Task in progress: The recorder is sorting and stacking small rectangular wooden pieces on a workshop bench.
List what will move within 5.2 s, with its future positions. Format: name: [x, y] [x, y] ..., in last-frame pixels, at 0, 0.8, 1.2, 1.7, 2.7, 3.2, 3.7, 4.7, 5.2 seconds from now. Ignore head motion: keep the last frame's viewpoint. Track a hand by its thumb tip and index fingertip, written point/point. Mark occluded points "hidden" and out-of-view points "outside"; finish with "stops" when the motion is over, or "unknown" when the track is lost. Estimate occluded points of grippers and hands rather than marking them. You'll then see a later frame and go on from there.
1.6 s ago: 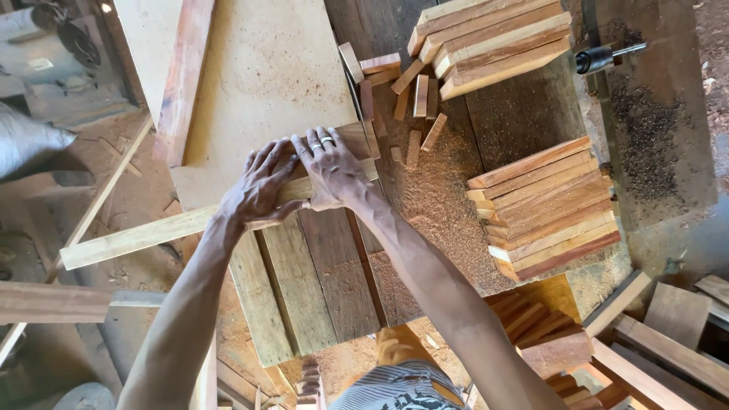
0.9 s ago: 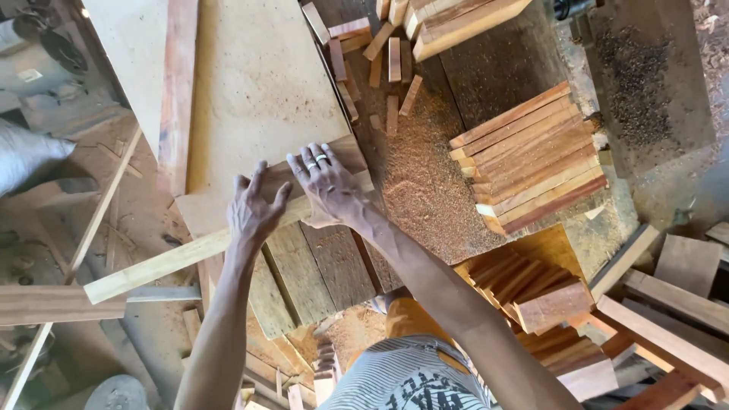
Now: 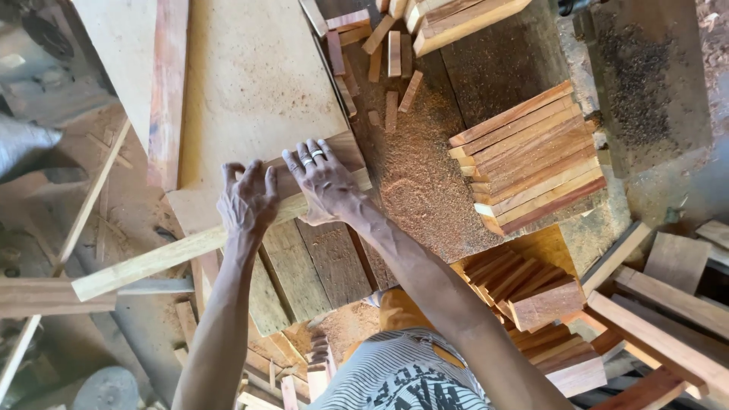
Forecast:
plywood saw sled with wooden fence and stop: [228, 85] [231, 100] [222, 93] [226, 70] [335, 56] stops
short reddish-brown wooden slat: [308, 163] [309, 163] [314, 191] [309, 191] [524, 134] stops
short reddish-brown wooden slat: [473, 25] [473, 25] [473, 25] [473, 25] [473, 25] [473, 25] [486, 80] [283, 192] [313, 191]
left hand: [273, 172]/[260, 164] [263, 167]/[262, 163] [276, 197]/[268, 186] [286, 212]/[272, 194] [555, 192]/[553, 153] [555, 157]/[556, 144] [504, 100]/[492, 101] [273, 248]/[245, 198] [298, 209]/[285, 186]
right hand: [303, 222]/[290, 151] [301, 213]/[290, 147] [311, 239]/[299, 175] [320, 250]/[313, 192] [578, 243]/[576, 243] [602, 248]/[595, 250] [612, 265]/[585, 252] [450, 275]/[444, 254] [352, 267]/[357, 242]

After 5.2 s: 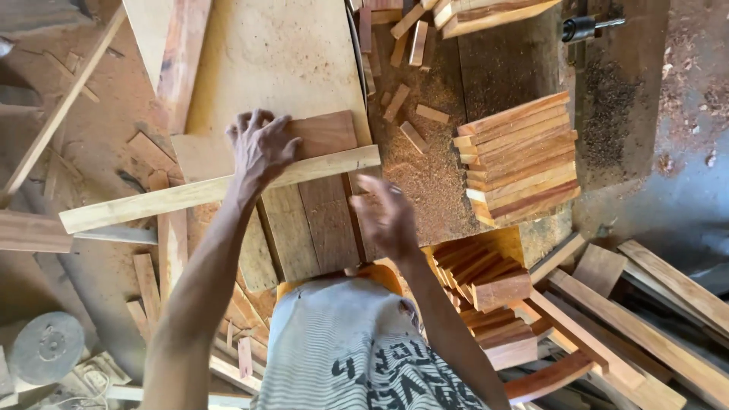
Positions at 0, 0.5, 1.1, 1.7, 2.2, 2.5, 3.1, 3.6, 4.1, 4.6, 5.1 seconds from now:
plywood saw sled with wooden fence and stop: [268, 63] [260, 79] [267, 85] [282, 87] [284, 74] [280, 67] [263, 60] [266, 72] [274, 99] [303, 171] [303, 171]
short reddish-brown wooden slat: [308, 137] [313, 128] [325, 130] [320, 127] [323, 125] [322, 124] [321, 124] [320, 132] [332, 169] [268, 243] [456, 223]
left hand: [299, 145]/[289, 120] [280, 143]/[280, 120] [277, 148]/[286, 122] [277, 139]/[282, 118] [290, 138]/[285, 112] [286, 136]/[284, 119] [283, 132]/[282, 117] [284, 135]/[283, 124] [304, 179]/[296, 156] [235, 257]/[248, 236] [435, 241]/[448, 221]
right hand: [356, 199]/[362, 178] [299, 186]/[289, 119] [297, 185]/[296, 116] [301, 182]/[296, 114] [303, 179]/[300, 111] [305, 175]/[299, 111] [299, 178]/[295, 113] [298, 181]/[297, 119] [319, 218]/[309, 151] [404, 298]/[413, 274] [400, 303]/[408, 284]

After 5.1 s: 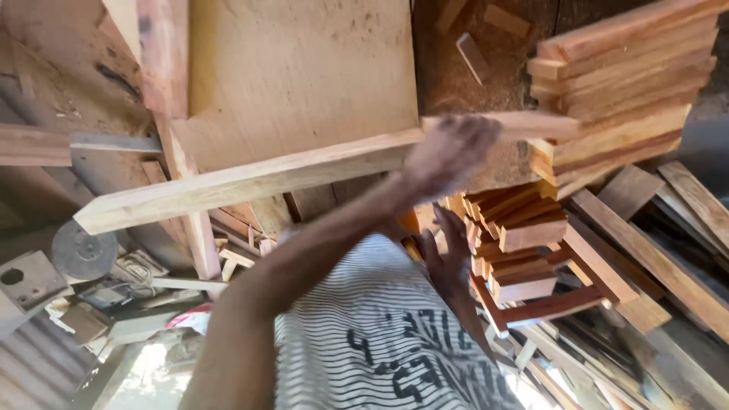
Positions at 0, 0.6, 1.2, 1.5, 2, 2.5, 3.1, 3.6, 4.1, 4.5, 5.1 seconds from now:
plywood saw sled with wooden fence and stop: [285, 63] [285, 63] [285, 63] [285, 63] outside outside outside outside outside outside [414, 43]
short reddish-brown wooden slat: [501, 126] [341, 147] [338, 110] [342, 107] [352, 71] [348, 47] [347, 41] [344, 32] [352, 20] [369, 97] [649, 113]
left hand: [476, 155]/[499, 129] [333, 207]/[329, 191] [299, 136]/[299, 105] [340, 170]/[318, 102] [328, 163]/[335, 110] [324, 137]/[325, 84] [324, 135]/[324, 78] [323, 132]/[329, 74] [336, 117]/[340, 57] [356, 154]/[354, 120] [657, 195]/[667, 170]
right hand: [424, 230]/[435, 208] [449, 237]/[445, 199] [404, 132]/[396, 102] [349, 205]/[359, 125] [353, 152]/[319, 68] [343, 125]/[309, 42] [343, 122]/[312, 36] [341, 92]/[311, 26] [355, 100]/[322, 14] [374, 173]/[357, 94] [562, 260]/[557, 243]

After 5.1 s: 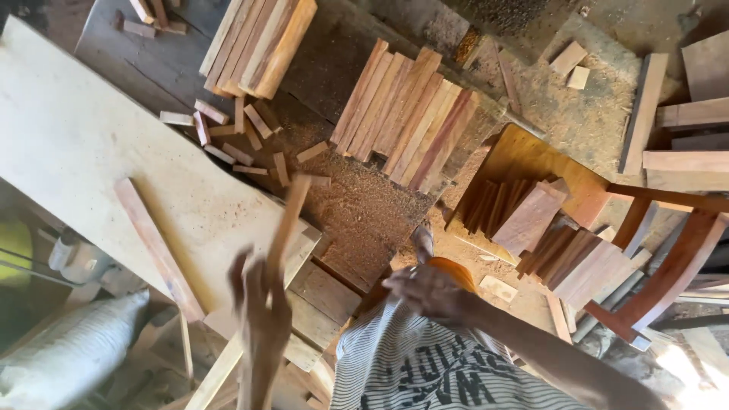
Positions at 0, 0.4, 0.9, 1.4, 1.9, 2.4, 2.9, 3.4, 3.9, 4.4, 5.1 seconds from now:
short reddish-brown wooden slat: [287, 222] [341, 107] [337, 117] stops
short reddish-brown wooden slat: [285, 48] [285, 48] [289, 71] [209, 243] [108, 392] [154, 350] [168, 364] [163, 385] outside [196, 351] [195, 360]
left hand: [275, 271]/[269, 259] [337, 127]/[333, 127] [287, 110]/[267, 92] [299, 221]/[290, 208] [231, 338]/[221, 329] [254, 300]/[248, 287] [246, 310]/[227, 296] [232, 303]/[224, 304] [197, 365]/[193, 371] [256, 278]/[266, 270] [262, 304]/[250, 289]
right hand: [398, 293]/[385, 285] [449, 170]/[452, 156] [457, 162]/[451, 155] [458, 146]/[449, 139] [453, 217]/[454, 214] [401, 270]/[399, 259] [267, 355]/[260, 342] [375, 314]/[376, 310] [346, 321]/[346, 316] [340, 310]/[340, 306] [326, 311]/[326, 306]

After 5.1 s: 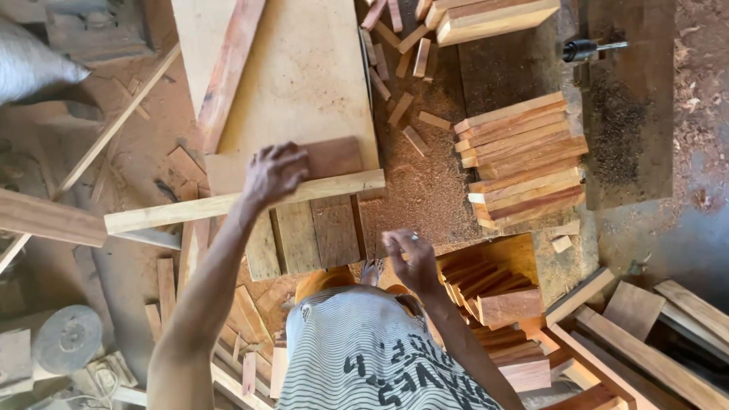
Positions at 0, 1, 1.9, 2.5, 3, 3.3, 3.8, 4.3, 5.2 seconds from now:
plywood saw sled with wooden fence and stop: [285, 68] [287, 83] [288, 67] [276, 61] [278, 23] [276, 38] [277, 40] [278, 33] [277, 34]
short reddish-brown wooden slat: [313, 161] [330, 138] [331, 131] [330, 130] [325, 132] [328, 135] stops
left hand: [305, 177]/[307, 153] [303, 186]/[314, 142] [302, 179]/[314, 140] [302, 181]/[314, 140] [306, 176]/[315, 131] stops
right hand: [387, 238]/[386, 234] [313, 175]/[310, 118] [322, 174]/[311, 113] [323, 171]/[311, 113] [320, 175]/[309, 116] [323, 180]/[310, 122] [320, 180]/[312, 122] [320, 180]/[314, 118] [320, 177]/[314, 116]

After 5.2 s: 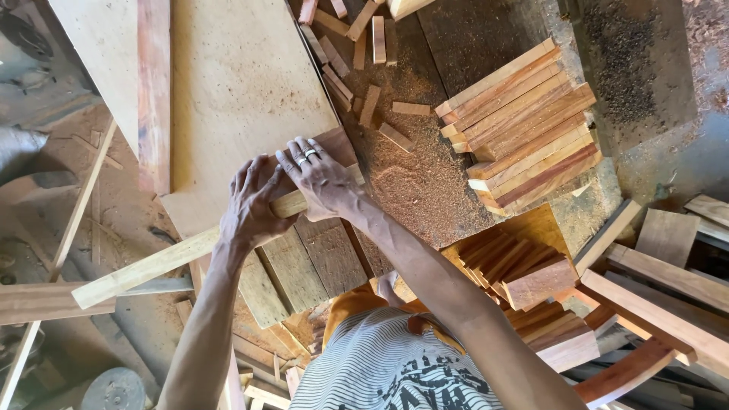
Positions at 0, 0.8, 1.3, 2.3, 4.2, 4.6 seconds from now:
plywood saw sled with wooden fence and stop: [211, 80] [211, 86] [196, 59] [243, 45] stops
short reddish-brown wooden slat: [306, 158] [303, 154] [311, 159] [593, 81] [574, 92] [574, 92]
short reddish-brown wooden slat: outside outside outside outside [291, 214] [308, 216]
left hand: [297, 221]/[284, 165] [295, 211]/[281, 161] [306, 216]/[291, 158] [511, 119]/[514, 110] [305, 287]/[260, 245] [295, 247]/[288, 215]
right hand: [310, 209]/[284, 149] [311, 202]/[284, 144] [316, 191]/[290, 147] [574, 265]/[585, 253] unknown

